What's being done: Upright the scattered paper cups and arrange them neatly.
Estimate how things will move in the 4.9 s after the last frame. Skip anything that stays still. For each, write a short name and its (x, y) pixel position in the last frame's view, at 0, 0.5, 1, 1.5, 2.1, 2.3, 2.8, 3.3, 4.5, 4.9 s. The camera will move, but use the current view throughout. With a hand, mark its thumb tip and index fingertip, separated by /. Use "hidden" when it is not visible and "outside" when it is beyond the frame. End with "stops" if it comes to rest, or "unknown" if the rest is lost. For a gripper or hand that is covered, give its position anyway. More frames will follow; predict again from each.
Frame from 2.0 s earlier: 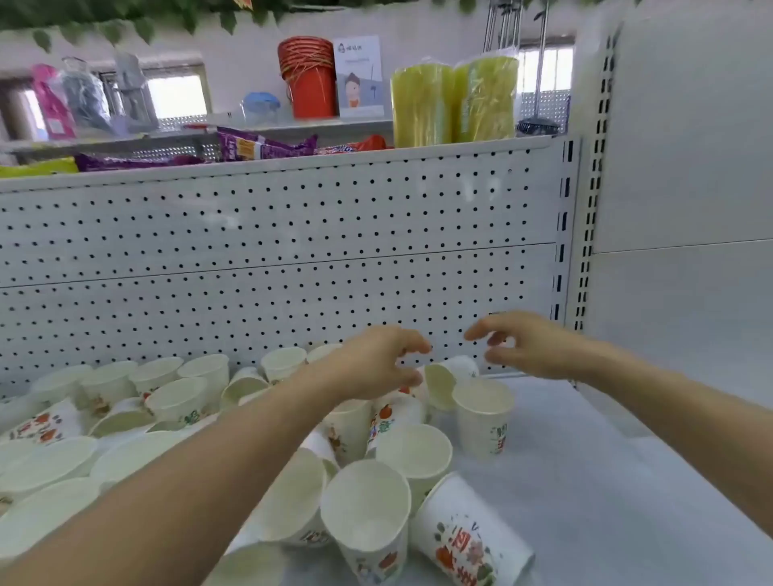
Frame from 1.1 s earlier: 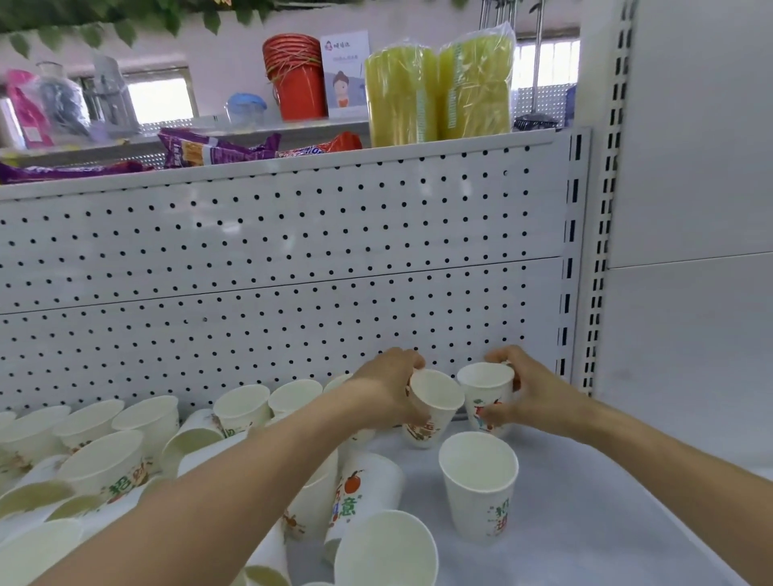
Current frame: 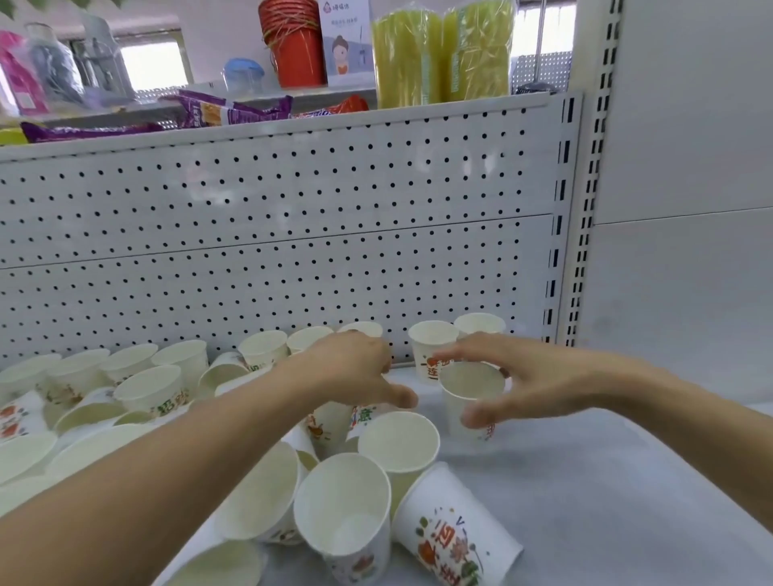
white printed paper cup: (471, 396) (520, 391) (512, 388) (515, 372) stops
white printed paper cup: (366, 417) (435, 401) (440, 393) (435, 385) stops
white printed paper cup: (344, 517) (344, 517) (344, 517) (344, 517) (494, 467) (488, 455) (485, 452) (484, 462) stops
white printed paper cup: (455, 532) (455, 532) (455, 532) (455, 532) (570, 445) (571, 439) (567, 449) (546, 443) stops
white printed paper cup: (361, 331) (361, 331) (361, 331) (361, 331) (361, 331) (361, 331) (361, 331) (361, 331) (357, 348) (362, 351)
white printed paper cup: (309, 338) (309, 338) (309, 338) (309, 338) (309, 338) (309, 338) (309, 338) hidden (312, 343) (327, 345)
left hand: (417, 397)/(379, 384) (472, 381)/(451, 371) (455, 387)/(456, 376) outside/(384, 438) (536, 525)/(508, 426) (523, 485)/(513, 402) (527, 479)/(500, 385) (428, 419)/(403, 359) (272, 338)/(296, 335) (300, 347)/(314, 345)
right hand: (460, 419)/(430, 349) (493, 380)/(500, 336) (488, 384)/(489, 321) (387, 582)/(409, 423) (563, 442)/(562, 361) (575, 449)/(570, 382) (566, 464)/(556, 385) (540, 412)/(530, 342) (348, 344)/(350, 333) (355, 342)/(361, 339)

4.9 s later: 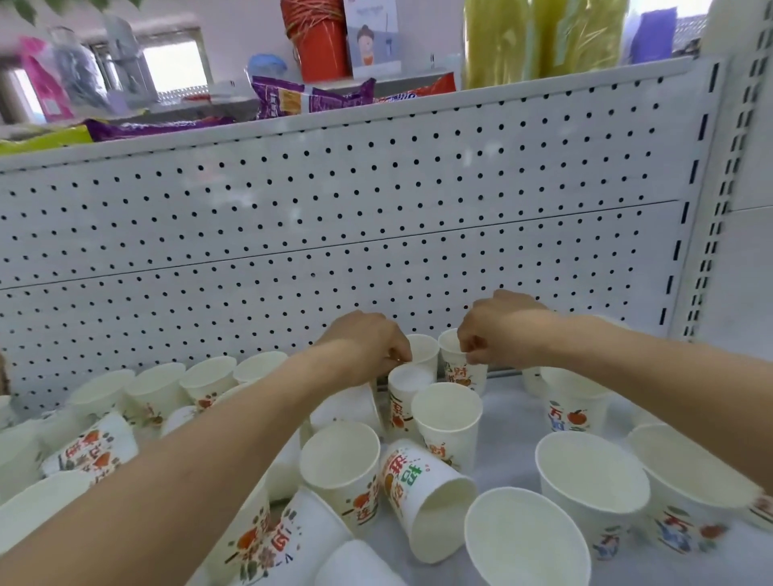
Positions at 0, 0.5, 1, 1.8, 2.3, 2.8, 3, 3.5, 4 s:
white printed paper cup: (463, 360) (437, 365) (408, 371) stops
white printed paper cup: (417, 354) hidden hidden hidden (358, 351) stops
white printed paper cup: (447, 423) (448, 428) (509, 404) (438, 405) (443, 419) (444, 435) (444, 435) hidden hidden
white printed paper cup: (408, 394) (407, 400) (426, 406) (356, 396) (369, 397) (362, 398) stops
white printed paper cup: (425, 498) (425, 498) (425, 498) (425, 498) (425, 498) (425, 498) (425, 498) (421, 477) (444, 472)
left hand: (400, 358)/(412, 355) (418, 408)/(431, 363) (442, 391)/(453, 347) (369, 399)/(397, 393) (347, 383)/(355, 385) (337, 380)/(352, 370) (347, 429)/(339, 428) (330, 492)/(332, 489) (325, 485)/(333, 488)
right hand: (462, 352)/(467, 347) (426, 423)/(410, 372) (504, 402)/(462, 356) (424, 430)/(403, 360) (415, 388)/(395, 342) (375, 400)/(371, 402) (378, 415)/(370, 402) (417, 443)/(412, 450) (441, 435)/(446, 432)

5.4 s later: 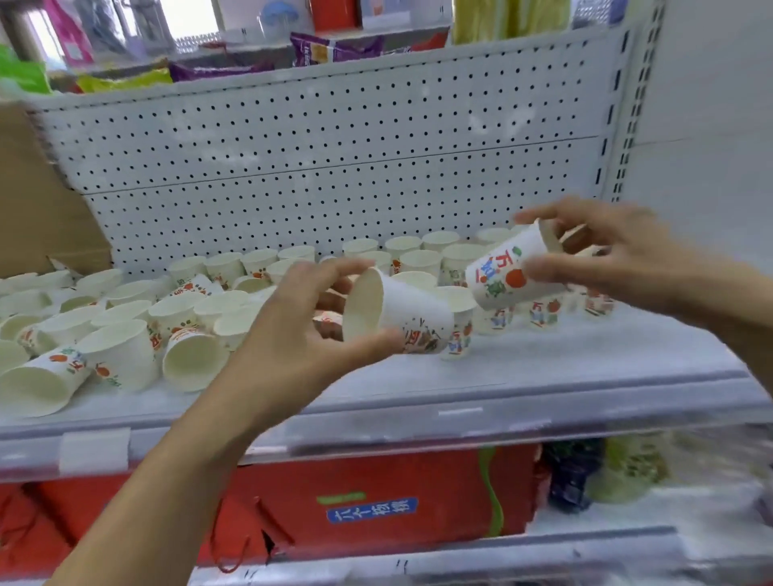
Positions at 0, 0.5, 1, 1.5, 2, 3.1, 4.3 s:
white printed paper cup: (513, 266) (626, 316) (634, 324) (628, 323) (628, 323) hidden hidden
white printed paper cup: (399, 314) (552, 333) (561, 331) (557, 330) (557, 330) hidden hidden
white printed paper cup: (280, 375) (280, 375) (280, 375) (280, 375) (316, 329) (424, 345) (424, 345)
white printed paper cup: (247, 337) (247, 337) (247, 337) (247, 337) (263, 348) (376, 346) (376, 346)
left hand: (410, 340)/(383, 265) (573, 339)/(587, 278) (604, 305)/(558, 253) (254, 322)/(252, 298) (252, 337)/(259, 327) (249, 304)/(263, 287) (214, 236)/(236, 239)
right hand: (518, 271)/(505, 225) (629, 321)/(605, 270) (613, 297)/(595, 252) (355, 331)/(341, 299) (333, 313)/(334, 320) (315, 261)/(320, 269) (286, 220)/(303, 234)

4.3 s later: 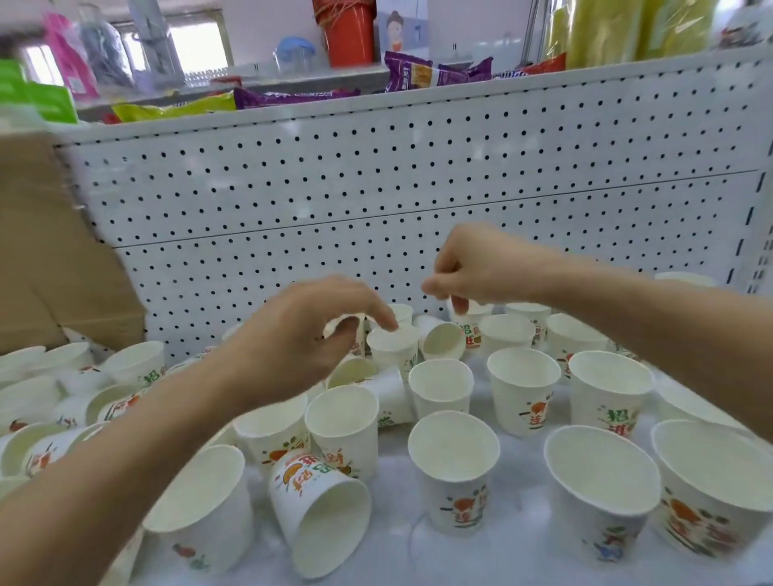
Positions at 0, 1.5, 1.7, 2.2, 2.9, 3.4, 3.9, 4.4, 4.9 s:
white printed paper cup: (454, 469) (454, 469) (454, 469) (454, 469) (454, 469) (454, 469) (454, 469) (463, 481) (513, 523)
white printed paper cup: (318, 510) (318, 510) (318, 510) (318, 510) (318, 510) (318, 510) (318, 510) (313, 504) (437, 485)
white printed paper cup: (441, 338) (428, 328) (437, 332) (434, 316) (434, 316) hidden hidden hidden hidden
white printed paper cup: (441, 388) (441, 388) (441, 388) (438, 391) (454, 377) (455, 379) (455, 379) hidden hidden
white printed paper cup: (386, 398) (386, 398) (386, 398) (388, 401) (401, 391) (376, 388) (373, 397) stops
left hand: (353, 320)/(399, 327) (383, 345)/(389, 344) (386, 346)/(393, 346) (391, 377)/(409, 372) (367, 370)/(376, 376) (340, 366)/(356, 374) (324, 376)/(338, 347) (300, 496)/(291, 501) (434, 442)/(429, 437)
right hand: (426, 286)/(451, 305) (436, 317)/(446, 319) (427, 321)/(442, 320) (430, 388)/(435, 387) (449, 372)/(462, 375) (404, 351)/(419, 350) (382, 364)/(386, 358) (417, 488)/(404, 410) (437, 478)/(431, 436)

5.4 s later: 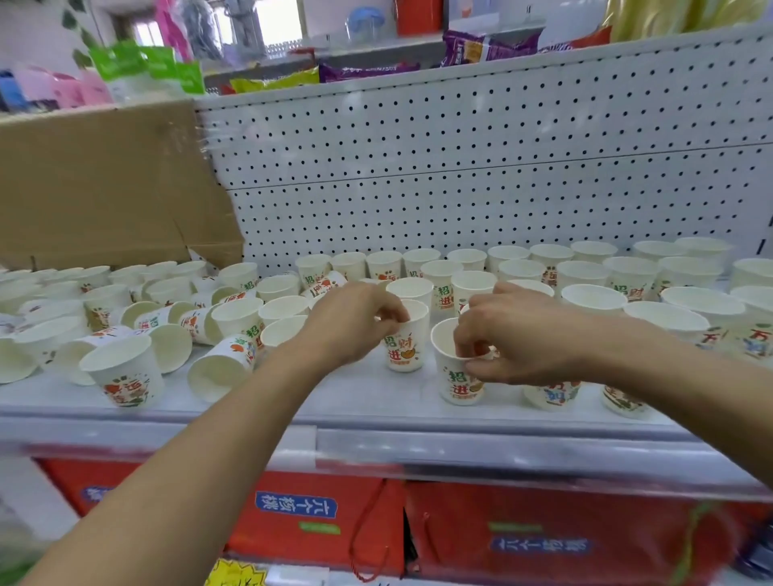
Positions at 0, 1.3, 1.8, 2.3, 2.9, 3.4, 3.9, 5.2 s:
white printed paper cup: (459, 360) hidden hidden (403, 372) hidden hidden hidden hidden
white printed paper cup: (284, 335) (336, 352) (402, 358) (428, 378) stops
white printed paper cup: (222, 367) (237, 364) (302, 365) (314, 368) stops
white printed paper cup: hidden (332, 294) (332, 294) (332, 294) (367, 289) (378, 285) (367, 285) hidden
white printed paper cup: (326, 286) (326, 286) (326, 286) (326, 286) (328, 288) (322, 278) (315, 284) (288, 277)
left hand: (396, 322)/(407, 318) (213, 359)/(210, 338) (308, 327)/(327, 339) (264, 266)/(283, 257) (327, 272)/(344, 268) (319, 264)/(327, 265) (314, 284)/(320, 279) (268, 286)/(281, 285)
right hand: (455, 359)/(475, 358) (296, 352)/(309, 354) (355, 356)/(361, 349) (354, 320)/(360, 312) (376, 289)/(366, 272) (384, 257)/(381, 258) (346, 260)/(370, 254) (331, 285)/(332, 280)

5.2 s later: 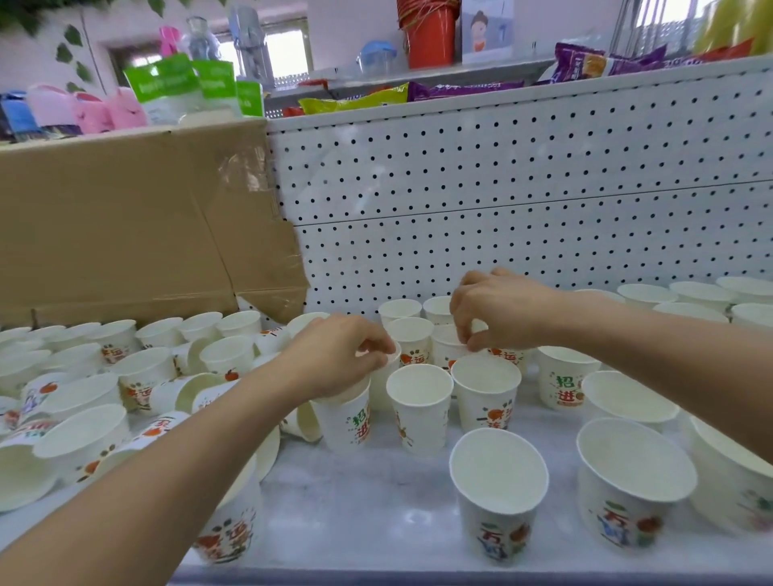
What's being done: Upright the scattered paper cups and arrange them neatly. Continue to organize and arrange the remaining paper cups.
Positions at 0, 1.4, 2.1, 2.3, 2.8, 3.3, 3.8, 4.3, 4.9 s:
white printed paper cup: (420, 406) (375, 373) (409, 395) (412, 382) stops
white printed paper cup: (343, 413) (337, 411) (353, 440) (357, 431) stops
white printed paper cup: (226, 520) (226, 520) (226, 520) (226, 520) (298, 500) (412, 481) (442, 487) hidden hidden
white printed paper cup: hidden (358, 346) (358, 346) (358, 346) (358, 346) (358, 346) (358, 346) (355, 334) (353, 329)
left hand: (386, 353)/(397, 349) (323, 419)/(334, 409) (319, 438)/(342, 432) (283, 424)/(302, 395) (311, 539)/(295, 436) (408, 548)/(352, 445) (273, 355)/(285, 344) (300, 327)/(310, 325) (292, 302)/(306, 301)
right hand: (459, 345)/(458, 339) (381, 364)/(374, 361) (372, 358)/(401, 379) (321, 379)/(334, 384) (325, 451)/(326, 392) (388, 491)/(368, 412) (353, 325)/(360, 321) (356, 305)/(364, 305) (357, 287)/(366, 293)

